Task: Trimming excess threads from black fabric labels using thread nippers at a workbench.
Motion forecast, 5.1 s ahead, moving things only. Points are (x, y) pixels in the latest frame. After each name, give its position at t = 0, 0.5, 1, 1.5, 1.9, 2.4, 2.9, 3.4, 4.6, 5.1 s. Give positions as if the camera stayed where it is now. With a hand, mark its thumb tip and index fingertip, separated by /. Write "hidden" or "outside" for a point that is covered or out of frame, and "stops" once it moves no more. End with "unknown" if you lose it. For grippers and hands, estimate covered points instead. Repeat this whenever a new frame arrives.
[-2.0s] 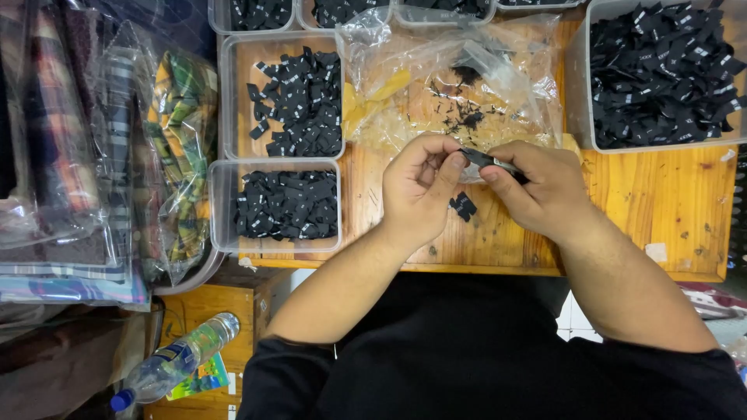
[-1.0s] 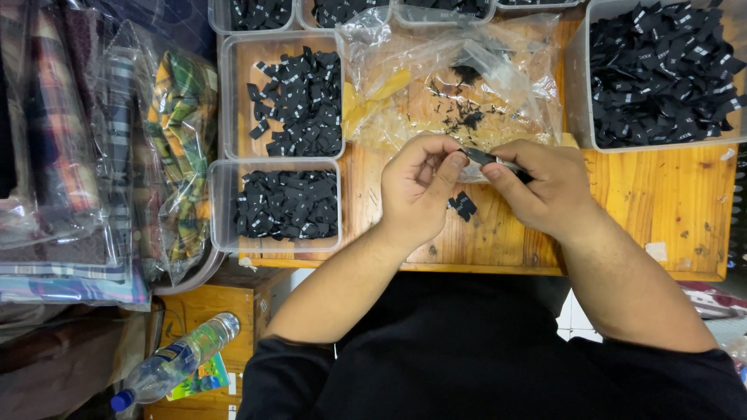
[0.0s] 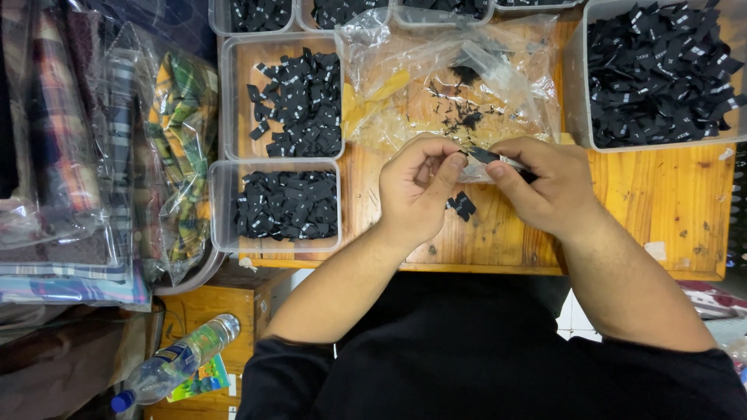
black thread nippers: (500, 161) (499, 165) (505, 161) (506, 160) (514, 155) (502, 170) (523, 162) (512, 163) (543, 155) (519, 162)
small black fabric label: (462, 153) (466, 155) (467, 157) (454, 139) (452, 136) hidden hidden hidden hidden hidden
left hand: (459, 154)/(460, 149) (468, 158)/(466, 154) (468, 157)/(467, 154) (443, 147)/(455, 134) (435, 149)/(452, 130) (401, 180)/(411, 178) (307, 145)/(316, 128) (305, 144)/(316, 137) (450, 82)/(463, 51) (446, 213)/(445, 195)
right hand: (492, 160)/(488, 159) (487, 163)/(488, 166) (496, 158)/(496, 165) (493, 165)/(494, 162) (501, 157)/(500, 157) (493, 174)/(492, 165) (514, 164)/(505, 160) (503, 168)/(497, 164) (520, 153)/(526, 152) (491, 158)/(502, 161)

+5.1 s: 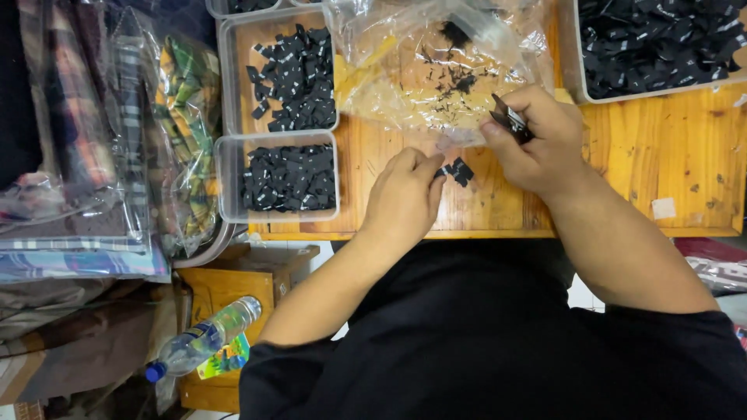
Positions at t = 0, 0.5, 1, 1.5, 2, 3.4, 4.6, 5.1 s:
black thread nippers: (510, 119) (504, 123) (496, 112) (507, 102) (510, 96) (475, 115) stops
small black fabric label: (440, 173) (446, 169) (455, 128) (471, 111) (469, 110) (439, 102) stops
left hand: (442, 179)/(441, 161) (442, 177)/(447, 163) (442, 127)/(443, 102) (468, 118)/(466, 99) (461, 112)/(465, 98) (431, 102)/(438, 87) (437, 109)/(439, 99) (434, 109)/(436, 100)
right hand: (482, 117)/(494, 120) (474, 121)/(489, 121) (471, 111)/(465, 102) (482, 101)/(482, 99) (484, 96)/(482, 95) (478, 113)/(468, 119) (472, 113)/(467, 124) (472, 112)/(466, 124)

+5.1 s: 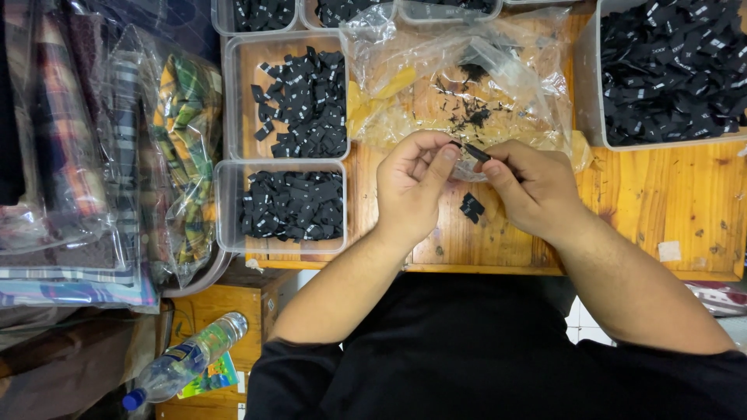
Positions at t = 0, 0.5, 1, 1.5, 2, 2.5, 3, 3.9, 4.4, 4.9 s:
small black fabric label: (455, 144) (458, 150) (458, 148) (457, 151) (458, 150) (458, 150) (459, 152) (460, 157) stops
left hand: (453, 151)/(454, 142) (459, 156)/(457, 147) (457, 155)/(458, 146) (457, 154)/(457, 148) (458, 156)/(456, 148) (458, 156)/(458, 147) (458, 154)/(458, 148) (462, 158)/(461, 154) stops

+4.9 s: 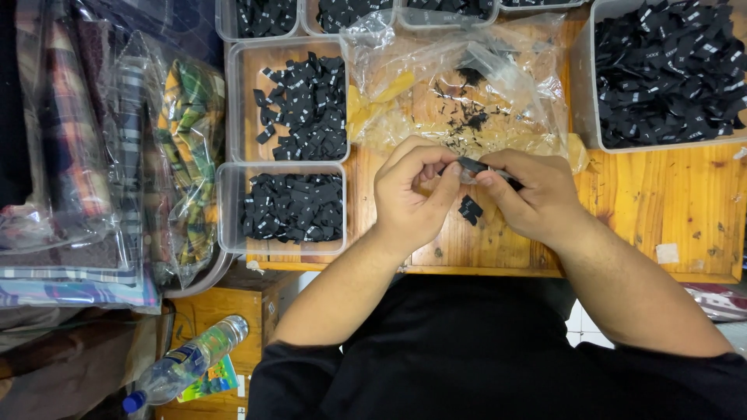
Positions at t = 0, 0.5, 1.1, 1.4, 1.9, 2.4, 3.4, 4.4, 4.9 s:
black thread nippers: (489, 171) (494, 164) (503, 167) (520, 163) (520, 151) (521, 159) (508, 161) stops
small black fabric label: (456, 161) (457, 155) (470, 170) (477, 166) (477, 157) (472, 166) (466, 160) (462, 156) (468, 164)
left hand: (457, 161)/(457, 158) (456, 160)/(455, 142) (470, 172)/(470, 149) (456, 161)/(461, 153) (474, 168)/(470, 153) (469, 171)/(466, 164) (462, 166)/(458, 159) (459, 157)/(462, 154) (474, 164)/(469, 149)
right hand: (482, 167)/(476, 169) (487, 164)/(479, 160) (480, 169)/(480, 161) (493, 161)/(493, 152) (491, 159)/(494, 152) (491, 163)/(491, 144) (482, 166)/(484, 158) stops

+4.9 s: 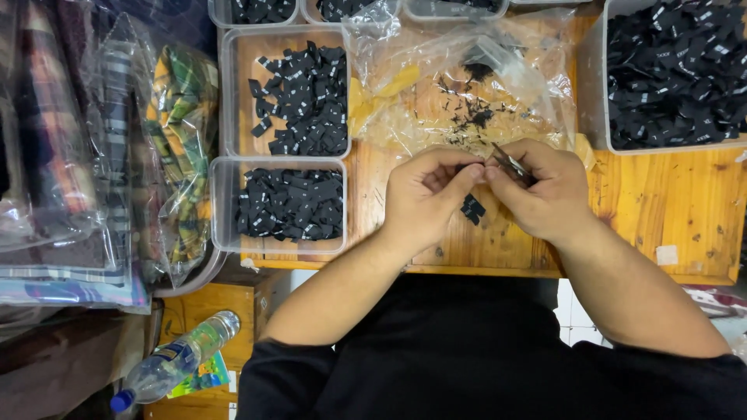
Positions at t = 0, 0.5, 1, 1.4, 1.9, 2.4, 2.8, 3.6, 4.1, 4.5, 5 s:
black thread nippers: (511, 165) (522, 162) (491, 167) (488, 168) (489, 168) (488, 167) (489, 168) (490, 167) (490, 167) (493, 160) (498, 160)
small black fabric label: (476, 165) (476, 163) (448, 151) (451, 152) (454, 153) (453, 153) (454, 153) (455, 154) (455, 153) (457, 152) (466, 162)
left hand: (484, 166)/(480, 150) (475, 165)/(471, 154) (445, 153)/(445, 147) (450, 155)/(448, 149) (455, 157)/(453, 150) (454, 157)/(452, 151) (453, 157)/(451, 150) (455, 156)/(453, 151) (459, 159)/(458, 155) (460, 158)/(461, 147) (457, 161)/(454, 150)
right hand: (492, 164)/(492, 161) (498, 159)/(497, 156) (487, 160)/(477, 168) (481, 167)/(475, 167) (481, 162)/(476, 166) (480, 163)/(475, 167) (481, 164)/(475, 170) (482, 164)/(476, 170) (483, 162)/(476, 169) (487, 159)/(481, 159) (488, 159)/(482, 160)

